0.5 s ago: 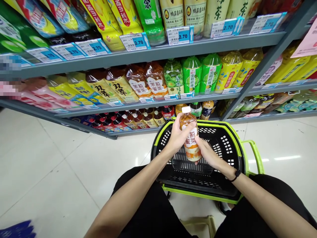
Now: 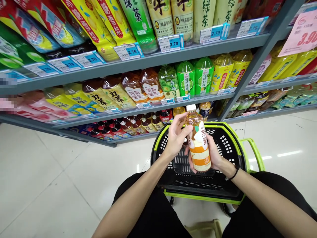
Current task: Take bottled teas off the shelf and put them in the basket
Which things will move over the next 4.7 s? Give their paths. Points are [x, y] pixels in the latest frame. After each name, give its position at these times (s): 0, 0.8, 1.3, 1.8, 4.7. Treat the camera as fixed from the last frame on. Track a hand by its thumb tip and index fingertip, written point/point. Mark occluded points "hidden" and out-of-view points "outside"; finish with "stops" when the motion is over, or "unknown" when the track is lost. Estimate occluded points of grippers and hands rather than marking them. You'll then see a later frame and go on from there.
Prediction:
jasmine honey tea bottle with white cap: [198, 140] [189, 137] [186, 135] [186, 134] [211, 149]
left hand: [192, 126]/[189, 115] [179, 119]/[184, 112] [177, 118]/[188, 113] [175, 117]/[188, 114] [198, 144]/[194, 140]
right hand: [203, 132]/[185, 154] [187, 155]/[185, 139] [185, 156]/[188, 140] [186, 151]/[193, 133] [220, 149]/[218, 146]

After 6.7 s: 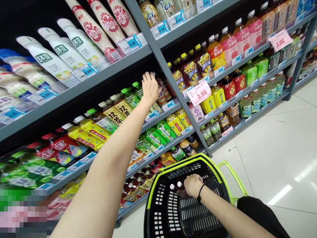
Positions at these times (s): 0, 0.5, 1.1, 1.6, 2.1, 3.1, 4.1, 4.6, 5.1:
jasmine honey tea bottle with white cap: [157, 91] [158, 89] [159, 176] [155, 191] [159, 200] [162, 194] [166, 198] stops
left hand: [161, 88]/[152, 73] [160, 84]/[149, 76] [137, 161]/[143, 159] [143, 185]/[142, 175] [146, 201]/[144, 175] [153, 192]/[143, 174] [157, 191]/[154, 175] stops

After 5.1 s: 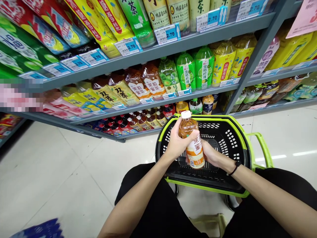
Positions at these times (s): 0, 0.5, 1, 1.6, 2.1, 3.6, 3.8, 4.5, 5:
jasmine honey tea bottle with white cap: [192, 141] [192, 141] [192, 141] [192, 141] [192, 141] [192, 141] [193, 141] [183, 136] [179, 131]
left hand: [201, 132]/[190, 116] [200, 132]/[190, 116] [200, 132]/[190, 116] [201, 133]/[191, 116] [201, 132]/[191, 117] [201, 133]/[192, 119] [200, 132]/[191, 120] [173, 116]/[172, 110] [160, 110]/[167, 111]
right hand: [193, 139]/[182, 147] [193, 139]/[182, 147] [194, 138]/[182, 145] [193, 138]/[182, 146] [193, 138]/[181, 147] [193, 139]/[182, 146] [193, 139]/[182, 146] [191, 137]/[180, 152] [190, 147]/[192, 131]

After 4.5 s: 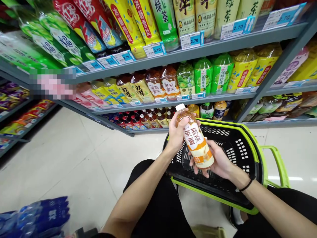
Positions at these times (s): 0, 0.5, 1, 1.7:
left hand: [189, 117]/[188, 111] [177, 110]/[182, 111] stops
right hand: [202, 140]/[190, 153] [201, 150]/[204, 134] [209, 146]/[216, 131] [214, 136]/[198, 151]

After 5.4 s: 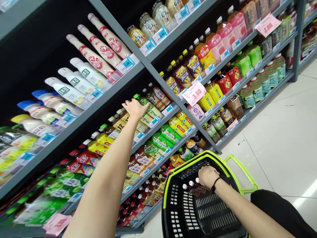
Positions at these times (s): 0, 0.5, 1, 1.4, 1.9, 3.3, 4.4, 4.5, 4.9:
green plum tea bottle with green cap: [149, 108] [148, 105] [173, 175] [179, 190] [177, 191] [178, 195] stops
left hand: [149, 103]/[136, 103] [150, 103]/[138, 100] [164, 162]/[162, 161] [163, 182]/[167, 181] [159, 189]/[161, 177] [164, 193]/[161, 179] [166, 193]/[163, 178] stops

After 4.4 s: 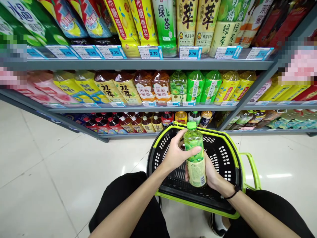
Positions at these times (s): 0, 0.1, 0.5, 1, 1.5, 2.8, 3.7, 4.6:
green plum tea bottle with green cap: [195, 155] [195, 155] [195, 155] [196, 156] [203, 147] [196, 155] [174, 153] [174, 154]
left hand: [202, 151]/[192, 131] [202, 152]/[192, 131] [201, 151]/[193, 131] [202, 151]/[193, 131] [195, 140]/[194, 125] [193, 152]/[188, 138] [174, 155]/[171, 151] [173, 154]/[169, 151]
right hand: [197, 148]/[182, 164] [197, 149]/[182, 164] [198, 149]/[182, 165] [197, 150]/[183, 165] [204, 146]/[194, 159] unknown

